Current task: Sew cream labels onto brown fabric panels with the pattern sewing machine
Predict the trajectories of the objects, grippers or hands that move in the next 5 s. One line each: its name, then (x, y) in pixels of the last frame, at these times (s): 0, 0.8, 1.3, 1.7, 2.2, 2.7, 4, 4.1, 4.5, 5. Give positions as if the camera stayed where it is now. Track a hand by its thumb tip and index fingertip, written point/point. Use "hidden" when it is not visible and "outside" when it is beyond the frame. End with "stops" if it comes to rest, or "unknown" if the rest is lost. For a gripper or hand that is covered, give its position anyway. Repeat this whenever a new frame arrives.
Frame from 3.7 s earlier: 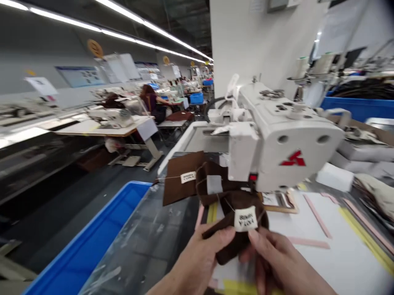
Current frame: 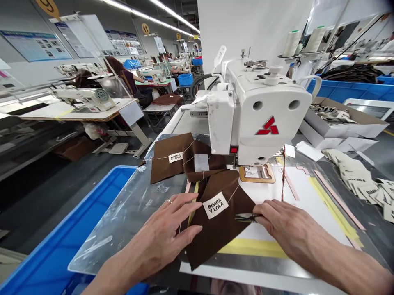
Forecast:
brown fabric panel with cream label: (217, 214) (217, 214) (217, 214) (217, 214) (217, 214) (217, 214) (219, 195) stops
metal thread snips: (248, 217) (365, 267) (254, 212) (239, 208) (224, 217) (221, 219) (230, 206) (229, 206) (227, 206) (226, 205)
left hand: (191, 226)/(199, 208) (212, 232)/(219, 201) (206, 234)/(210, 204) (204, 234)/(208, 205) (209, 238)/(211, 204) (209, 238)/(209, 206) (213, 191)/(213, 197) (213, 191)/(213, 197) (214, 191)/(214, 196) (213, 191)/(211, 197)
right hand: (260, 217)/(255, 221) (361, 256)/(358, 252) (258, 218)/(254, 216) (242, 213)/(242, 214) (223, 222)/(229, 217) (220, 222)/(227, 221) (230, 209)/(231, 208) (229, 208)/(230, 211) (227, 208)/(230, 214) (224, 209)/(228, 214)

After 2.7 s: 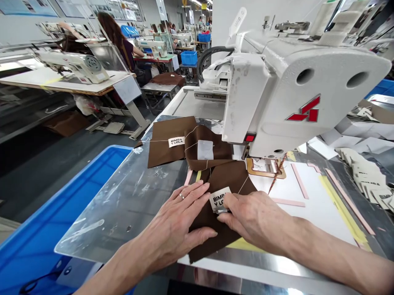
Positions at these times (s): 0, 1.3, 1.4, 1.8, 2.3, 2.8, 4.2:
brown fabric panel with cream label: (220, 207) (225, 185) (225, 186) (226, 186) stops
metal thread snips: (224, 210) (238, 198) (236, 198) (233, 198) (231, 197) (232, 196) (238, 202)
left hand: (211, 229)/(213, 195) (221, 181)/(220, 187) (221, 181)/(219, 187) (222, 181)/(220, 187) (221, 181)/(217, 187) (227, 190)/(225, 185) (222, 187)/(221, 176)
right hand: (223, 213)/(231, 213) (238, 202)/(238, 200) (236, 200)/(237, 203) (234, 200)/(236, 207) (230, 201)/(233, 206) (233, 198)/(235, 204) (241, 205)/(241, 208)

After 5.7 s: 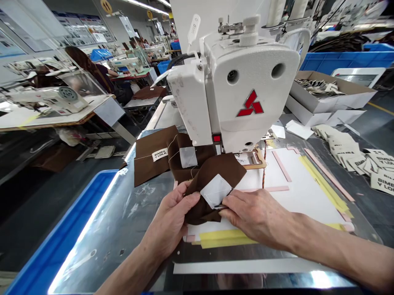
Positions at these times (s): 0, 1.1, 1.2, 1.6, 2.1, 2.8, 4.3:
brown fabric panel with cream label: (214, 188) (216, 189) (216, 189) (216, 190) (218, 193) stops
metal thread snips: (222, 207) (223, 205) (223, 205) (223, 206) (224, 210) (230, 217) (228, 213)
left hand: (203, 190)/(203, 182) (215, 195)/(213, 192) (215, 196)/(212, 192) (214, 198)/(212, 195) (217, 200)/(216, 200) (218, 204)/(216, 206) (218, 202)/(216, 202)
right hand: (223, 210)/(230, 214) (223, 207)/(229, 212) (223, 206)/(228, 212) (222, 207)/(228, 212) (222, 213)/(233, 217) (227, 226)/(237, 228) (227, 217)/(237, 220)

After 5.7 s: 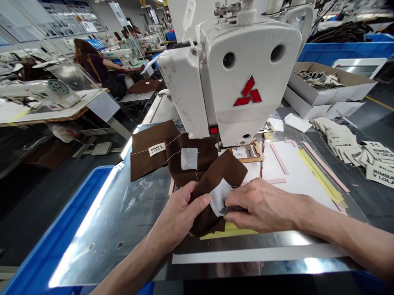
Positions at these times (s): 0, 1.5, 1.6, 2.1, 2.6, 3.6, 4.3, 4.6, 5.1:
brown fabric panel with cream label: (217, 190) (216, 187) (216, 187) (215, 189) (214, 189) (215, 193) (225, 193) (237, 207) (240, 209)
metal thread snips: (229, 210) (227, 208) (227, 208) (228, 197) (223, 198) (229, 202) (312, 158) (263, 207) (227, 200)
left hand: (214, 194)/(209, 199) (210, 191)/(208, 195) (210, 191)/(208, 196) (212, 191)/(213, 190) (208, 196)/(209, 198) (210, 198)/(212, 189) (226, 230)/(237, 217) (259, 291)/(254, 272) (236, 262)/(244, 244)
right hand: (231, 215)/(242, 216) (226, 210)/(237, 212) (226, 210)/(237, 212) (225, 203)/(230, 205) (223, 202)/(230, 210) (223, 205)/(227, 206) (269, 173)/(266, 174) (261, 207)/(258, 206) (222, 210)/(226, 214)

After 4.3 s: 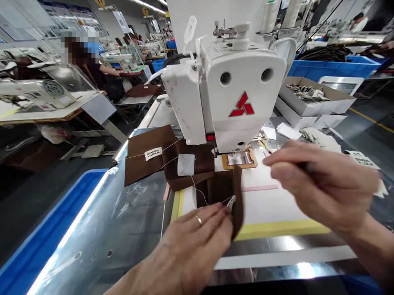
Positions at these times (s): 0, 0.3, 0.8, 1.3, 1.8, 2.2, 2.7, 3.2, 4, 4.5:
brown fabric panel with cream label: (220, 198) (233, 214) stops
metal thread snips: (299, 166) (258, 213) (223, 206) (220, 192) (235, 180) (247, 215) (246, 214) (245, 215) (246, 218) (255, 214)
left hand: (221, 236)/(232, 223) outside/(248, 279) (231, 269)/(239, 250) (230, 266)/(240, 250) (220, 262)/(233, 248) (239, 268)/(241, 243) (240, 266)/(241, 242) (237, 263)/(241, 241) (242, 269)/(241, 244) (236, 273)/(240, 245)
right hand: (262, 179)/(259, 181) (255, 213)/(253, 212) (218, 216)/(221, 220) (220, 214)/(224, 218) (223, 190)/(231, 195) (243, 222)/(250, 218) (241, 223)/(251, 216) (241, 223)/(253, 217) (237, 226)/(257, 222) (249, 223)/(253, 220)

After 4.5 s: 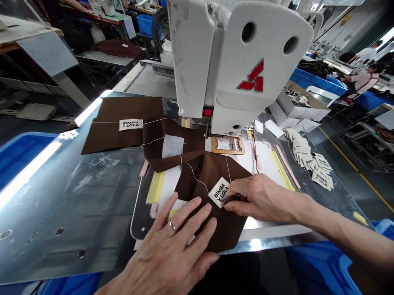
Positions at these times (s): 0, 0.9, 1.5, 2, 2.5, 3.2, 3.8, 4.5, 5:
metal thread snips: (235, 197) (230, 203) (231, 204) (232, 205) (232, 205) (232, 203) stops
left hand: (211, 250)/(218, 225) (222, 260)/(225, 219) (220, 256)/(225, 219) (220, 258)/(225, 219) (220, 256)/(225, 218) (221, 257)/(222, 220) stops
right hand: (229, 206)/(232, 204) (227, 208)/(234, 208) (228, 207)/(237, 210) (228, 208)/(234, 210) (223, 206)/(241, 212) (228, 207)/(237, 207) (219, 206)/(235, 205) (224, 205)/(237, 205) (218, 205)/(237, 206)

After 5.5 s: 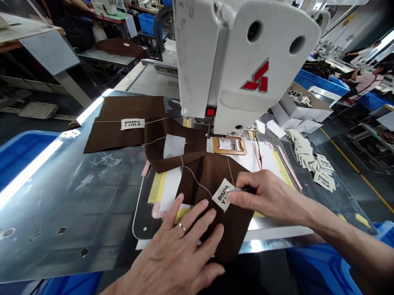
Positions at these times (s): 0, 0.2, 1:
metal thread snips: (241, 190) (239, 195) (228, 194)
left hand: (223, 261)/(223, 230) (214, 246)/(219, 229) (221, 251)/(223, 223)
right hand: (230, 194)/(247, 199) (231, 200)/(238, 200) (222, 200)/(232, 198)

